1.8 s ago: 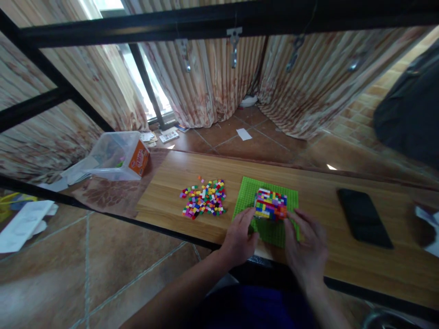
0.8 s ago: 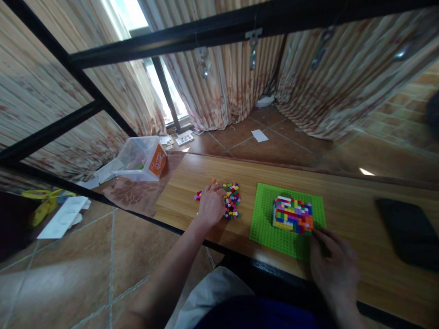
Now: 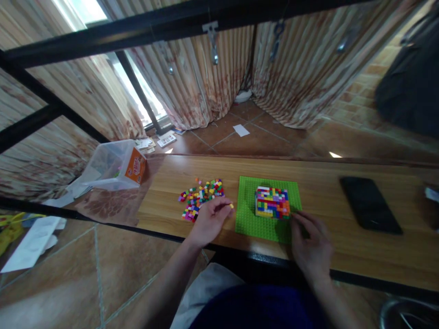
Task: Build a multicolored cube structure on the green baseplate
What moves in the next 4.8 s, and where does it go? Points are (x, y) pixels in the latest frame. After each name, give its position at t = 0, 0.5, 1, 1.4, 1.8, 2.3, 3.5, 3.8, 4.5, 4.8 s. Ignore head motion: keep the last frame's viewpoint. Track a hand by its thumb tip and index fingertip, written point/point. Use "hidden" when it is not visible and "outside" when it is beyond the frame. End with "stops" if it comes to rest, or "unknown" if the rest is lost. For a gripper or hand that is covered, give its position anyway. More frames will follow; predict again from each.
small yellow brick: (231, 206) (261, 230) (262, 216) (260, 213) (260, 212) hidden (260, 213) stops
left hand: (232, 207)/(234, 207) (262, 226)/(263, 228) (253, 220)/(256, 212) (258, 228)/(259, 212) (260, 231)/(260, 211) (260, 232)/(260, 212) (258, 232)/(259, 212) (258, 232)/(255, 206) (259, 232)/(263, 207) (260, 235)/(263, 208)
right hand: (294, 221)/(291, 217) (268, 237)/(261, 231) (269, 219)/(265, 216) (268, 215)/(264, 211) (267, 217)/(263, 212) (265, 219)/(260, 212) (267, 218)/(263, 209) (285, 217)/(285, 206) (293, 212)/(286, 207) (295, 214)/(289, 209)

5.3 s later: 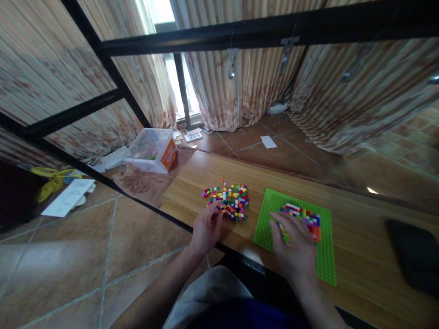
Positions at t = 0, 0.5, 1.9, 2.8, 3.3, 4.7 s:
small blue brick: hidden hidden (261, 220) (277, 245) (284, 252) (294, 223)
left hand: (220, 215)/(221, 203) (208, 201)/(209, 190) (208, 201)/(208, 192) (276, 250)/(277, 249) (282, 255)/(279, 260) (263, 235)/(263, 235)
right hand: (274, 223)/(269, 215) (237, 195)/(233, 194) (260, 222)/(258, 215) (282, 247)/(280, 245) (292, 253)/(284, 258) (296, 227)/(288, 225)

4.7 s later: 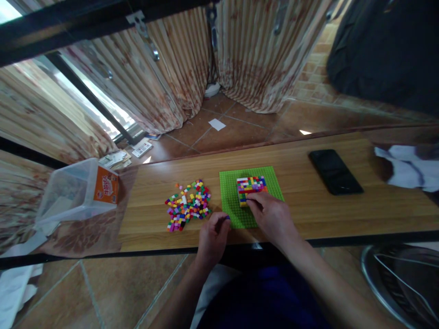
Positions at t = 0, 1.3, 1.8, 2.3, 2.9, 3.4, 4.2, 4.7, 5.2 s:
small purple brick: (227, 219) (228, 221) (228, 220) (228, 219) (230, 219) (231, 222) (260, 208) (260, 204) (255, 201)
right hand: (249, 199)/(244, 200) (249, 204)/(244, 195) (256, 204)/(248, 195) (253, 207)/(245, 194) (247, 222)/(237, 216) (232, 223)/(229, 220) (259, 208)/(258, 207) (263, 208)/(260, 200) (259, 203)/(255, 199)

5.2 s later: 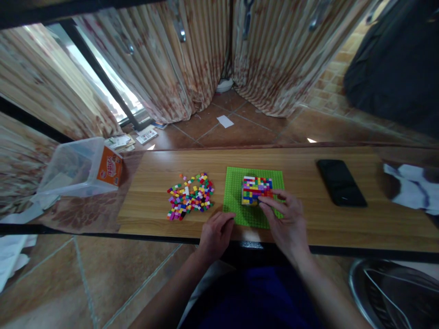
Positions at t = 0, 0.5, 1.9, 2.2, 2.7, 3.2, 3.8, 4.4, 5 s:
small dark brick: hidden hidden (233, 216) (241, 216) (248, 220) (258, 200) (258, 197) hidden hidden
left hand: (233, 221)/(237, 218) (233, 222)/(238, 218) (235, 218)/(237, 214) (243, 219)/(243, 216) (251, 220)/(251, 223) (242, 214)/(242, 200) (243, 218)/(244, 201) (247, 222)/(245, 201) (212, 221)/(214, 211)
right hand: (263, 203)/(259, 199) (256, 200)/(253, 196) (267, 208)/(265, 200) (254, 222)/(250, 215) (253, 224)/(248, 219) (261, 200)/(259, 199) (258, 198)/(260, 197) (275, 194)/(273, 189) (246, 214)/(241, 209)

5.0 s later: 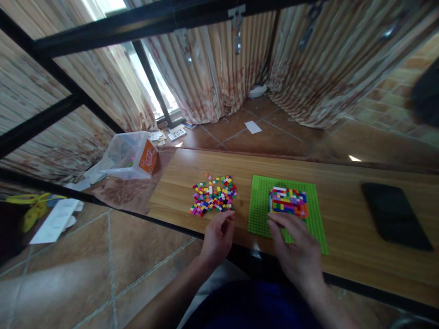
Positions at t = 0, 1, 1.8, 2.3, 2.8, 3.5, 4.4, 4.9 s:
left hand: (232, 222)/(236, 214) (201, 198)/(196, 187) (207, 194)/(202, 185) stops
right hand: (271, 224)/(266, 218) (296, 224)/(291, 219) (292, 218)/(289, 213) (291, 215)/(289, 216) (291, 213)/(289, 216) (292, 214)/(290, 215) (238, 216)/(234, 213) (230, 210)/(226, 212)

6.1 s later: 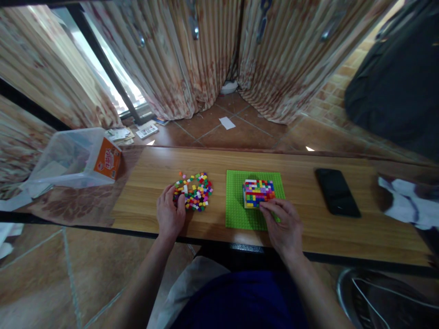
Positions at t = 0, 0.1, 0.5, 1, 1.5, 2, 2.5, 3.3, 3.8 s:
pile of loose multicolored bricks: (193, 191) (193, 191) (193, 191) (193, 191) (193, 191) (194, 196) (196, 203) stops
left hand: (182, 196)/(178, 187) (182, 196)/(178, 187) (182, 195)/(178, 188) (182, 196)/(178, 188) (175, 194)/(172, 186) (184, 183)/(183, 173) (191, 185)/(199, 176) (176, 198)/(177, 186) (180, 200)/(179, 186)
right hand: (263, 207)/(260, 205) (262, 208)/(262, 204) (267, 203)/(269, 201) (263, 202)/(264, 205) (276, 203)/(275, 204) (199, 176)/(199, 170) (202, 189)/(197, 188) (196, 191)/(192, 186) (193, 194)/(193, 191)

